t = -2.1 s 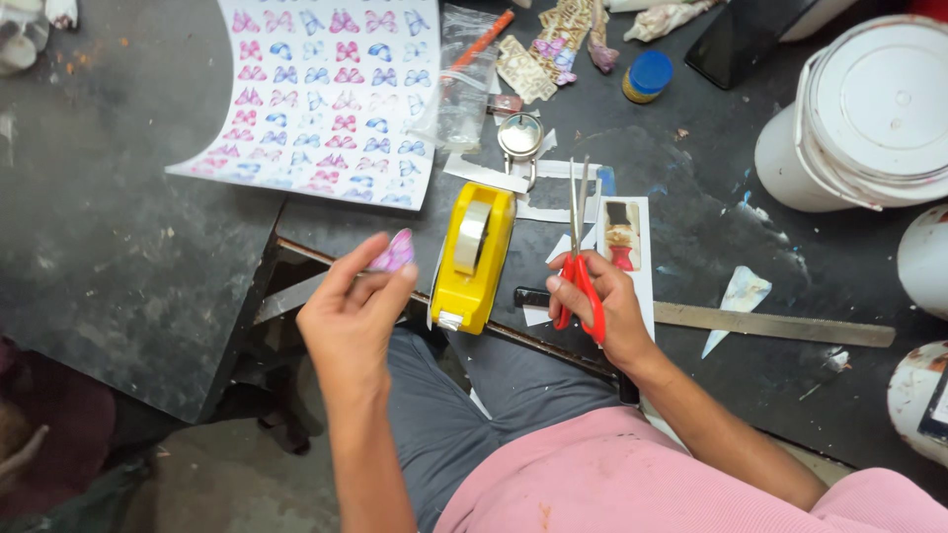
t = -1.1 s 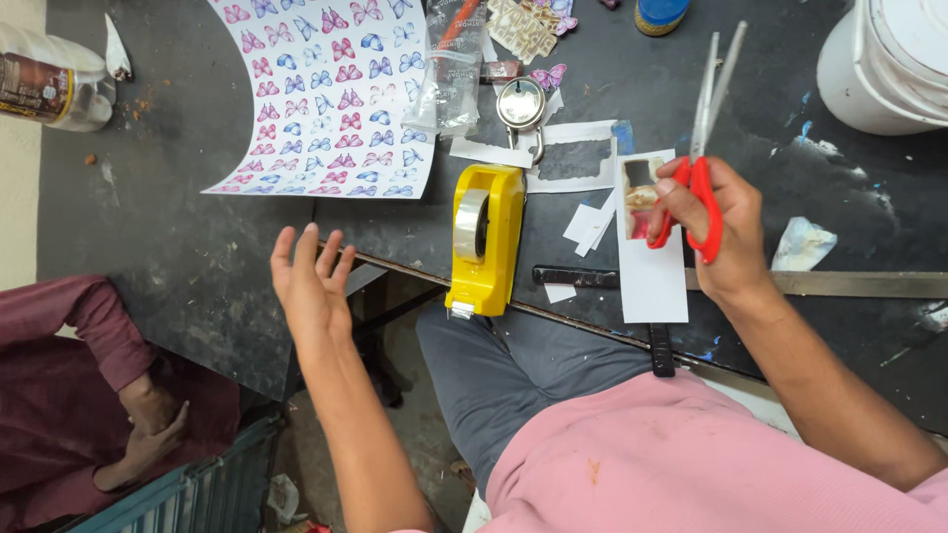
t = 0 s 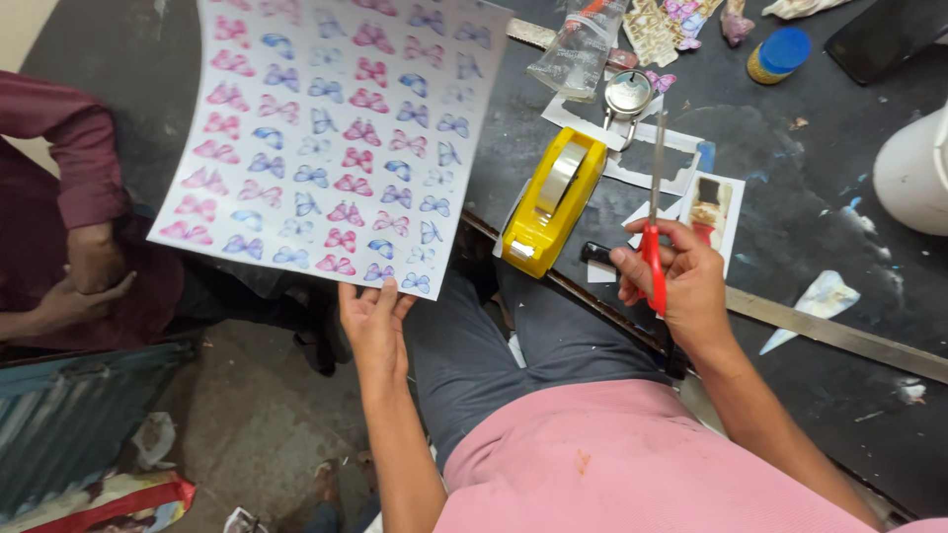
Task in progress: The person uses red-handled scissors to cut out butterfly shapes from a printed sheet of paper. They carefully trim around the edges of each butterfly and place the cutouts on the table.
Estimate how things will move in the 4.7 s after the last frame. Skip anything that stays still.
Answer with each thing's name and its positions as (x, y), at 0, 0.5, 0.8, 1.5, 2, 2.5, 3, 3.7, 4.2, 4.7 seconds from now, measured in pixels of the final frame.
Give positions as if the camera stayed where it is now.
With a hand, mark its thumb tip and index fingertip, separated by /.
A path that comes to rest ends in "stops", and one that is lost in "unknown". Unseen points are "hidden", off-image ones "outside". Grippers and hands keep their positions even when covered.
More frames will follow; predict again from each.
red-handled scissors: (652, 230) (650, 239) (649, 237) (660, 218) (699, 188) (680, 137) (727, 183) (634, 233) (649, 234) (637, 234)
butterfly-printed sheet: (333, 141) (308, 155) (325, 147) (276, 193) (275, 168) (256, 175) (280, 167) stops
small paper square with blue butterfly: (600, 272) (600, 272) (600, 272) (600, 272) (600, 272) (600, 272) (600, 272) (600, 272) (559, 266) (563, 272)
black-handled utility knife: (598, 255) (598, 255) (598, 255) (598, 255) (598, 255) (598, 255) (598, 255) (607, 199) (610, 187) (610, 187)
left hand: (392, 278)/(362, 251) (379, 267)/(350, 239) (364, 268)/(347, 244) (246, 326)/(237, 308) (239, 325)/(229, 306) (225, 332)/(211, 306) (293, 265)/(251, 258) (554, 299)/(550, 276) (575, 278)/(571, 261) (562, 289)/(564, 281)
right hand: (618, 259)/(627, 232) (621, 266)/(624, 243) (622, 262)/(622, 240) (634, 245)/(638, 229) (682, 198)/(667, 203) (683, 111)/(672, 131) (696, 197)/(704, 194) (604, 259)/(640, 224) (613, 260)/(648, 229) (602, 273)/(614, 242)

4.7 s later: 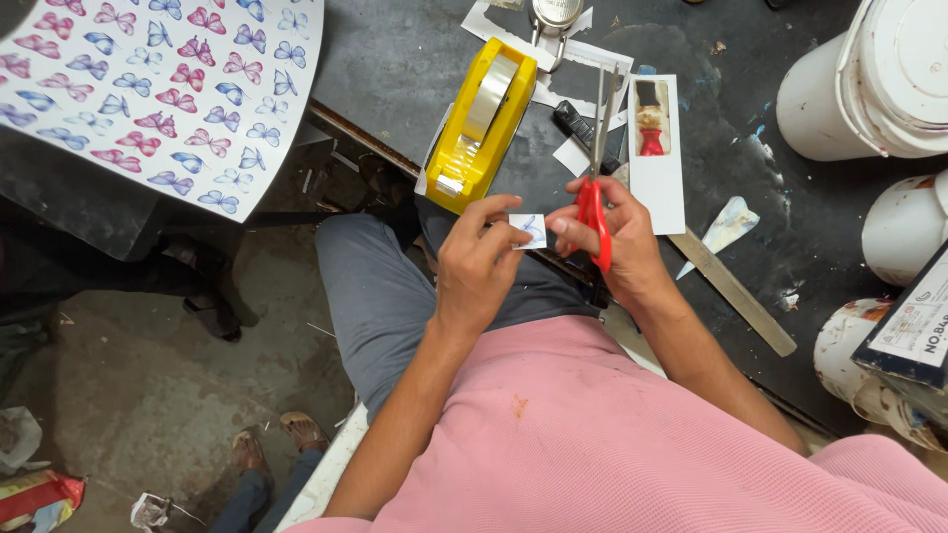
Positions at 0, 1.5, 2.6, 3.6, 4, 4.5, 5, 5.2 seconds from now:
red-handled scissors: (594, 181) (508, 251) (502, 244) (493, 242) (489, 241) stops
small paper square with blue butterfly: (527, 231) (397, 223) (385, 243) (398, 239) stops
left hand: (517, 243)/(520, 235) (442, 213)/(427, 177) (431, 218)/(425, 221) (450, 220)/(439, 216) (448, 220)/(436, 217) (446, 222)/(436, 218) stops
right hand: (558, 224)/(570, 189) (507, 288)/(494, 257) (503, 281)/(486, 254) (502, 284)/(480, 254) (502, 285)/(476, 253) (503, 288)/(477, 255) stops

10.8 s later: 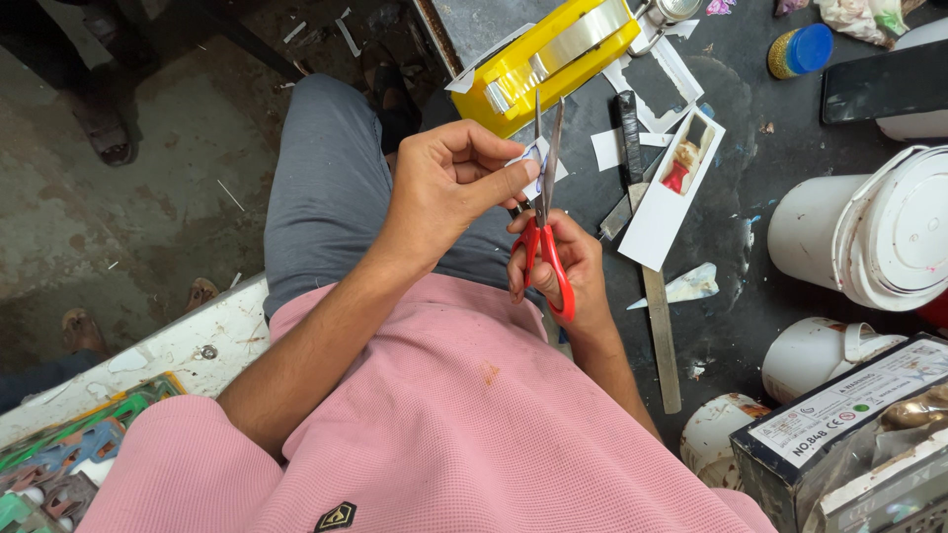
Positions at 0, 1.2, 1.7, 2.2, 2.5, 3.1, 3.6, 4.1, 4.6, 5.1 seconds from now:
small paper square with blue butterfly: (532, 163) (544, 173) (543, 171) (541, 171) (539, 172) (544, 174) (539, 176) (547, 180) (540, 180) (538, 180)
left hand: (526, 167)/(522, 156) (537, 176)/(519, 170) stops
right hand: (541, 269)/(515, 228) (565, 268)/(517, 212) (572, 266)/(519, 207) (560, 265)/(515, 210) (556, 270)/(516, 213) (572, 266)/(517, 208) (562, 268)/(516, 219) (576, 271)/(518, 215) (563, 271)/(516, 214) (556, 272)/(515, 223)

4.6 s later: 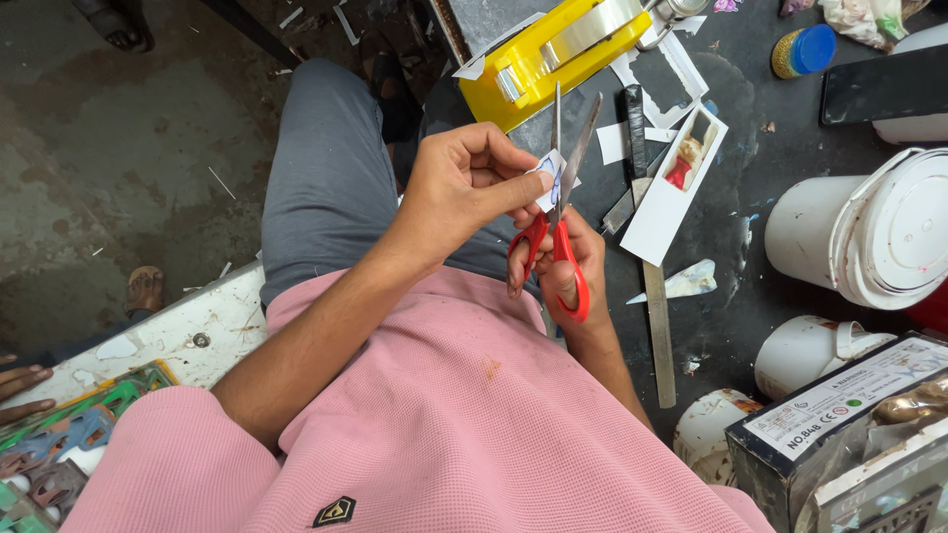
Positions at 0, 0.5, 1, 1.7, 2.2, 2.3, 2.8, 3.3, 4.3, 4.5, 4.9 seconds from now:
red-handled scissors: (554, 215) (552, 215) (554, 215) (551, 213) (547, 214) (549, 213) (547, 214) (544, 215) (539, 214) stops
small paper square with blue butterfly: (550, 179) (548, 180) (549, 178) (545, 177) (542, 177) (545, 181) (539, 181) (535, 184) (530, 182) (529, 181) (522, 168)
left hand: (542, 178)/(531, 172) (540, 178)/(529, 171) (542, 179)/(533, 172) (538, 178)/(527, 169) (534, 179)/(524, 170) (535, 181)/(525, 170) (532, 181)/(523, 172) (529, 185)/(520, 172) (526, 182)/(516, 171) (526, 183)/(516, 171) (519, 167)/(518, 146)
right hand: (570, 272)/(522, 212) (562, 273)/(521, 221) (571, 270)/(519, 212) (557, 270)/(518, 216) (558, 268)/(515, 214) (561, 266)/(517, 210) (553, 266)/(516, 214) (549, 273)/(515, 223) (533, 262)/(510, 223) (528, 260)/(510, 223) (526, 265)/(509, 222)

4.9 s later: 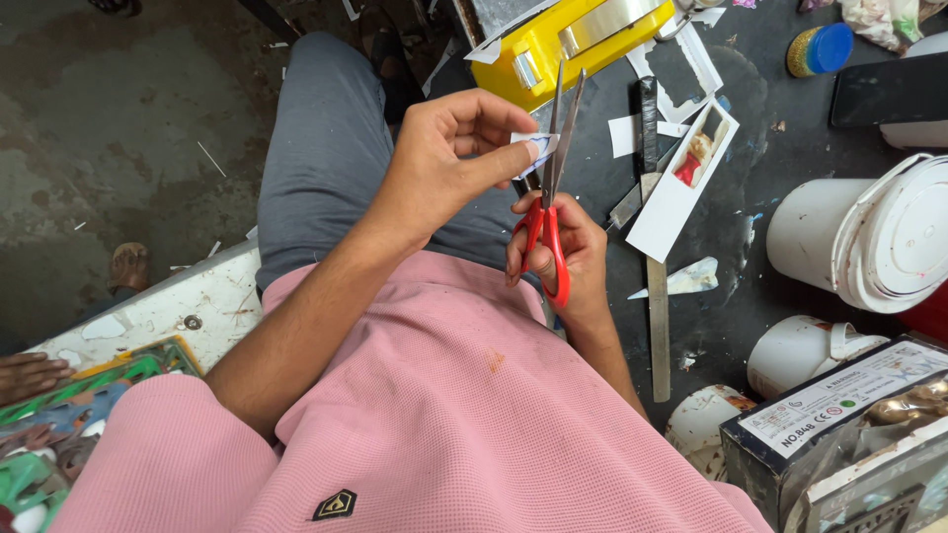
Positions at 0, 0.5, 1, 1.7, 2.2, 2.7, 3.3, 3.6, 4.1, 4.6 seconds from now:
red-handled scissors: (545, 201) (541, 206) (545, 204) (550, 194) (536, 219) (544, 222) (537, 215) stops
small paper square with blue butterfly: (535, 151) (530, 129) (536, 117) (567, 132) (538, 162) stops
left hand: (532, 149)/(531, 127) (524, 128)/(513, 94) (521, 119)/(520, 92) (559, 124)/(567, 96) (535, 154)/(546, 135) (524, 168)/(537, 152) (524, 162)/(537, 143) stops
right hand: (535, 253)/(518, 207) (533, 262)/(514, 212) (541, 264)/(518, 209) (558, 246)/(510, 204) (535, 248)/(505, 226) (538, 244)/(508, 235) (529, 239)/(505, 232) (529, 242)/(503, 230) stops

